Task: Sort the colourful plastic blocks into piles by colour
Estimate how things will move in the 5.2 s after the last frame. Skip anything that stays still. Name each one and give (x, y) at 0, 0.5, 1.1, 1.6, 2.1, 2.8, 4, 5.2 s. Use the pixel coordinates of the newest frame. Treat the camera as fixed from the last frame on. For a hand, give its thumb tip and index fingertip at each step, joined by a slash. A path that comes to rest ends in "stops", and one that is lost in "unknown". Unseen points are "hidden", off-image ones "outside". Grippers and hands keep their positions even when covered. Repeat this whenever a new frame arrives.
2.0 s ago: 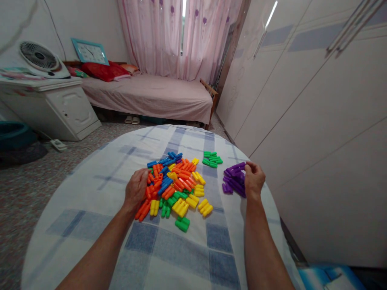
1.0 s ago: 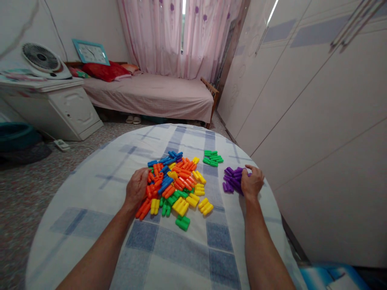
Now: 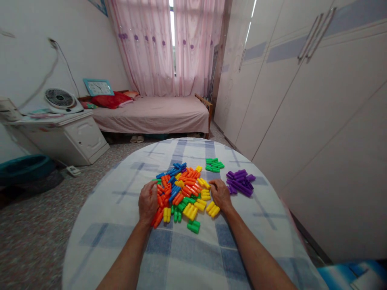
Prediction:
orange plastic block: (178, 199) (178, 199) (179, 202) (178, 195) (138, 190) (138, 194) stops
orange plastic block: (190, 190) (190, 190) (190, 190) (190, 190) (190, 190) (190, 190) (191, 186) (154, 178)
left hand: (155, 186)/(158, 183) (165, 190)/(168, 185) (186, 206)/(187, 196) (180, 199)/(185, 192) (139, 192)/(142, 185) (189, 196)/(191, 189) (192, 195)/(194, 191) (148, 190)/(147, 181)

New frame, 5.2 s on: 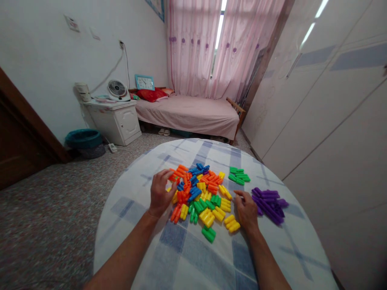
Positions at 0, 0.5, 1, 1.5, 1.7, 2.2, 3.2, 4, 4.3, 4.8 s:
orange plastic block: (181, 172) (199, 194) (158, 175) (162, 179) (158, 181) stops
orange plastic block: (212, 188) (214, 191) (227, 193) (225, 197) (225, 197) (227, 198) (161, 180) (157, 184) (164, 177) (164, 177)
left hand: (173, 182)/(174, 174) (200, 200)/(207, 196) (161, 177)/(160, 172) (165, 177)/(163, 171) (195, 187)/(199, 180) (230, 200)/(230, 198) (164, 184)/(165, 177) (173, 179)/(174, 179) (153, 178)/(153, 177) (167, 178)/(169, 175)
right hand: (238, 195)/(234, 192) (216, 195)/(212, 189) (231, 194)/(228, 194) (241, 194)/(234, 192) (244, 194)/(236, 192) (243, 194)/(234, 193) (240, 194)/(233, 194) (238, 195)/(233, 193) stops

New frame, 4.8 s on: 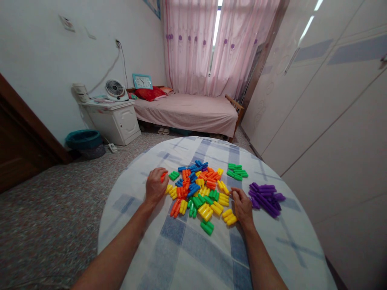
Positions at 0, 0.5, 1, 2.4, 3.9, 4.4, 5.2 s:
orange plastic block: (186, 175) (187, 173) (183, 167) (157, 172) hidden hidden hidden
orange plastic block: (186, 184) (186, 184) (186, 184) (185, 179) (175, 178) (175, 178) (164, 171)
left hand: (167, 175)/(169, 172) (188, 174)/(185, 173) (182, 170)/(183, 164) (188, 183)/(188, 185) (173, 176)/(174, 171) (169, 172)/(171, 168) (164, 174)/(164, 168)

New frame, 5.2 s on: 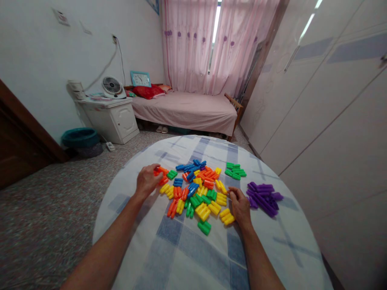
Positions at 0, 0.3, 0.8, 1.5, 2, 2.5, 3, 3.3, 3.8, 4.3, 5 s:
orange plastic block: (186, 176) (186, 176) (185, 178) (185, 176) (160, 167) (153, 171) stops
green plastic block: (172, 174) (172, 174) (172, 174) (172, 174) (172, 174) (172, 174) (174, 173) (175, 173) (175, 169) (176, 160) (174, 163)
left hand: (161, 173)/(161, 167) (159, 173)/(159, 168) (188, 183)/(189, 175) (185, 179)/(185, 175) (161, 171)/(158, 168) (154, 172)/(151, 168) (176, 176)/(175, 171) (175, 176)/(175, 171) (176, 172)/(177, 164) (177, 162)/(176, 156) (195, 205)/(202, 199)

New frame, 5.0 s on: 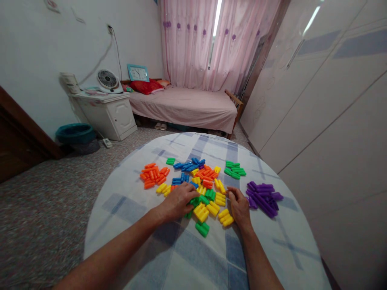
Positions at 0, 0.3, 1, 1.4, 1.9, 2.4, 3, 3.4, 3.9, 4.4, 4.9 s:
green plastic block: (195, 201) (193, 203) (165, 156) stops
green plastic block: (189, 214) (189, 214) (189, 214) (189, 214) (190, 210) (190, 212) (170, 157) (172, 158) (171, 156) (171, 156) hidden
green plastic block: (204, 200) (204, 200) (204, 200) (204, 200) (204, 200) (204, 200) (204, 200) (204, 200) (204, 200) (207, 200) (172, 156)
left hand: (192, 206)/(200, 200) (195, 205)/(199, 203) (165, 158)/(166, 158) (181, 170)/(183, 168) (189, 217)/(197, 202) (189, 219)/(196, 209) (173, 160)/(171, 156) (171, 160)/(172, 158) (203, 192)/(208, 190) (204, 203)/(208, 202) (173, 161)/(172, 160)

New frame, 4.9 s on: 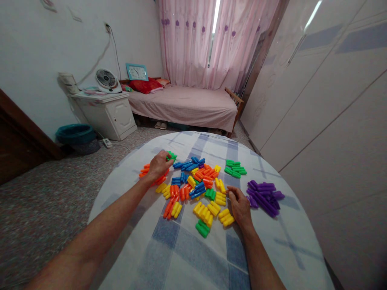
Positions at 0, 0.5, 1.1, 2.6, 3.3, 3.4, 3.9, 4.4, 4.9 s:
green plastic block: (210, 194) (210, 194) (212, 195) (160, 151) (163, 155) stops
left hand: (172, 160)/(171, 160) (165, 163)/(165, 163) (211, 199)/(216, 194) (161, 154)/(160, 152) (178, 167)/(179, 163) (184, 174)/(185, 170) (183, 183)/(184, 181) (178, 184)/(181, 181) (177, 181)/(179, 180)

